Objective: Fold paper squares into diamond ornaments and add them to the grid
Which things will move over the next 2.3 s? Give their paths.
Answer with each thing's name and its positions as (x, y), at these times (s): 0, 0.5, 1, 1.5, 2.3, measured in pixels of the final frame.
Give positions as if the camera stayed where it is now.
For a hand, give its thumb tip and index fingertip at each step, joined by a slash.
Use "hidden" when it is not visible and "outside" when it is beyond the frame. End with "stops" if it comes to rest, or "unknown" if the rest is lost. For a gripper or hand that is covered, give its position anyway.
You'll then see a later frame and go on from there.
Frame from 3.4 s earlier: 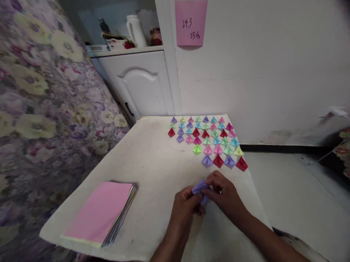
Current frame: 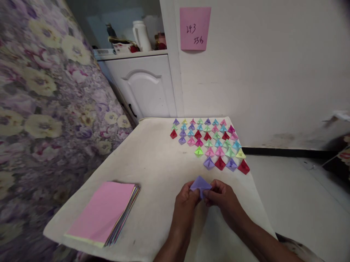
purple folded paper: (201, 186) (200, 186) (202, 188) (207, 194) hidden
left hand: (200, 189)/(201, 182) (202, 191)/(201, 193) (203, 191)/(203, 198) (206, 195)/(207, 200) unknown
right hand: (204, 191)/(210, 194) (203, 194)/(208, 193) (205, 192)/(205, 189) (209, 186)/(213, 192) unknown

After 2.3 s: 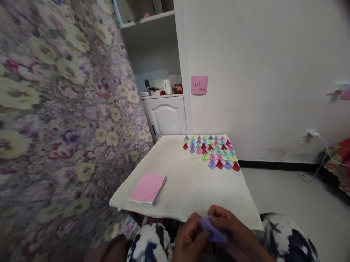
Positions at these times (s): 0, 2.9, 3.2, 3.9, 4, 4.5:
purple folded paper: (212, 230) outside outside outside outside outside
right hand: (213, 220)/(213, 222) outside outside outside outside outside

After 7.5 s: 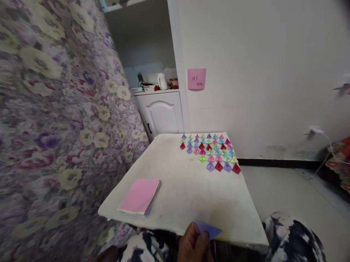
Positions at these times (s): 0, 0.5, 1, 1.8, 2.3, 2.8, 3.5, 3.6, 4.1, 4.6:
purple folded paper: (208, 230) (200, 234) (210, 249) (216, 250) (218, 253) (218, 254) (216, 253) (216, 252) (214, 253) (217, 254)
left hand: (207, 235)/(209, 244) (198, 232)/(201, 241) unknown

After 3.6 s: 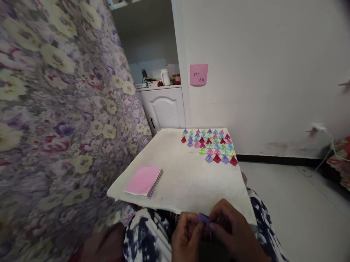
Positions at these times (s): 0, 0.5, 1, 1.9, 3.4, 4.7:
left hand: (205, 223)/(200, 224) (202, 223)/(198, 222) (206, 224)/(206, 226) (201, 231)/(197, 222) (202, 226)/(200, 227) (210, 220)/(212, 226)
right hand: (213, 225)/(213, 224) (209, 227)/(203, 228) (209, 226)/(205, 227) (207, 231)/(209, 238) (209, 226)/(206, 234) (211, 221)/(209, 223)

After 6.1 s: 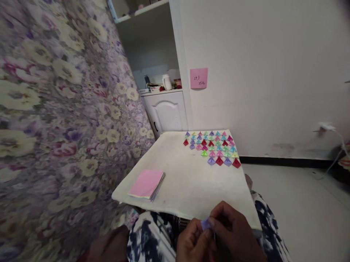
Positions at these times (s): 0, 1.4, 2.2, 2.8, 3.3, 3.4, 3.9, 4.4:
purple folded paper: (206, 225) (206, 233) (206, 229) (206, 223) (208, 223) (207, 224) (207, 227) (208, 229)
left hand: (212, 228)/(213, 240) (201, 224)/(207, 246) (209, 230)/(210, 247) (208, 225)/(209, 243) (212, 227)/(214, 241) (212, 227)/(213, 244) (208, 227)/(214, 246) (207, 229)/(215, 249)
right hand: (210, 218)/(213, 224) (207, 222)/(213, 232) (210, 222)/(214, 230) (214, 220)/(216, 222) (214, 226)/(217, 227) (213, 226)/(215, 228) (212, 227)/(213, 232) (212, 232)/(214, 239)

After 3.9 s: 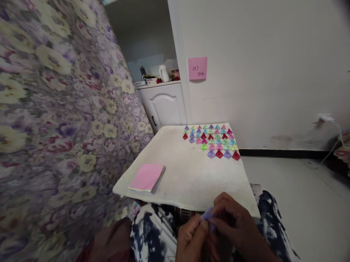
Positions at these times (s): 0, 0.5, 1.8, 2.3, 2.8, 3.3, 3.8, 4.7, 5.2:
purple folded paper: (208, 218) (209, 220) (205, 224) (206, 223) (208, 223) (209, 222) (208, 222) stops
left hand: (209, 218)/(215, 235) (208, 220)/(216, 238) (202, 220)/(208, 241) unknown
right hand: (213, 218)/(214, 223) (213, 222)/(215, 229) (215, 228)/(207, 235) (217, 229)/(208, 233) (218, 227)/(220, 229) (216, 228)/(220, 228) (218, 227)/(221, 227) (215, 228)/(212, 236) (213, 233)/(210, 239)

